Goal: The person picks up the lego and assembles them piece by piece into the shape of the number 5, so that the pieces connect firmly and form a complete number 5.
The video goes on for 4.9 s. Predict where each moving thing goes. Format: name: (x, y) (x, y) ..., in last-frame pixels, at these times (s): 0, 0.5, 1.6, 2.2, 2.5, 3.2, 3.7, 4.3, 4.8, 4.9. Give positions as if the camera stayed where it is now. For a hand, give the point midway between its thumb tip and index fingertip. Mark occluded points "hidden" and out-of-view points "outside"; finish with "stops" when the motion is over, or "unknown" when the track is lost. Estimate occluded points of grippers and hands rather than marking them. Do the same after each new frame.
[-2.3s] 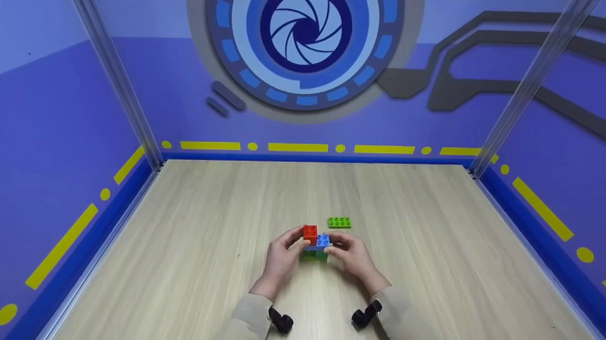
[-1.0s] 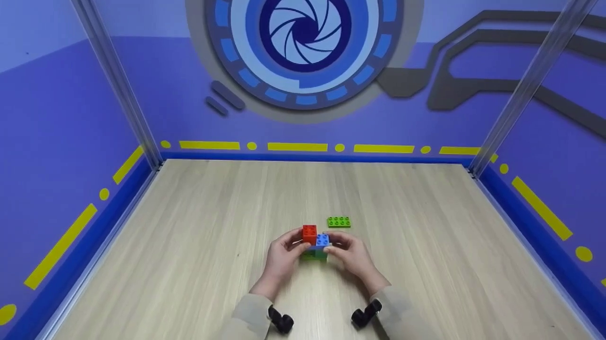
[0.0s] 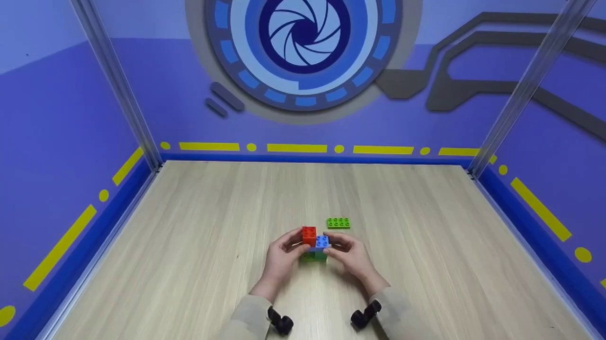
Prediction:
right hand: (328, 244) (331, 242) (345, 231) (354, 224) (353, 222) (348, 226) (347, 231) (343, 228) (343, 222) (343, 222)

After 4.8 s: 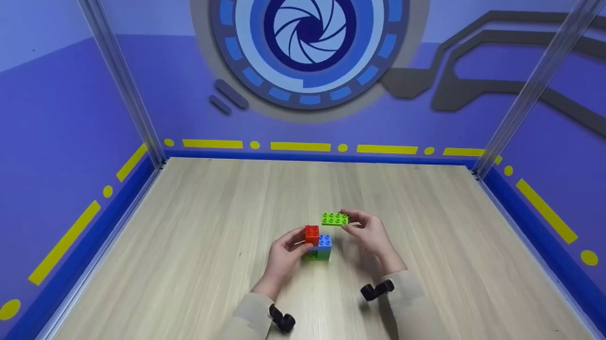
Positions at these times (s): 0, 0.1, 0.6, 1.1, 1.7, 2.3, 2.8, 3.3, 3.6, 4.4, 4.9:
lime green flat lego plate: (335, 219) (335, 218) (330, 219) (324, 225) (320, 227) stops
right hand: (346, 221) (346, 221) (341, 222) (335, 227) (331, 229) stops

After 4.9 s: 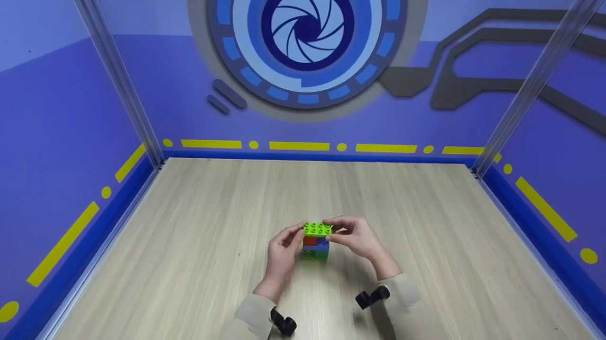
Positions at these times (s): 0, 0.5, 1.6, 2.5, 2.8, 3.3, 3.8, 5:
lime green flat lego plate: (317, 229) (317, 229) (317, 230) (315, 222) (313, 220) stops
right hand: (328, 232) (327, 232) (327, 232) (326, 231) (325, 232) (329, 229) (328, 233) (325, 244)

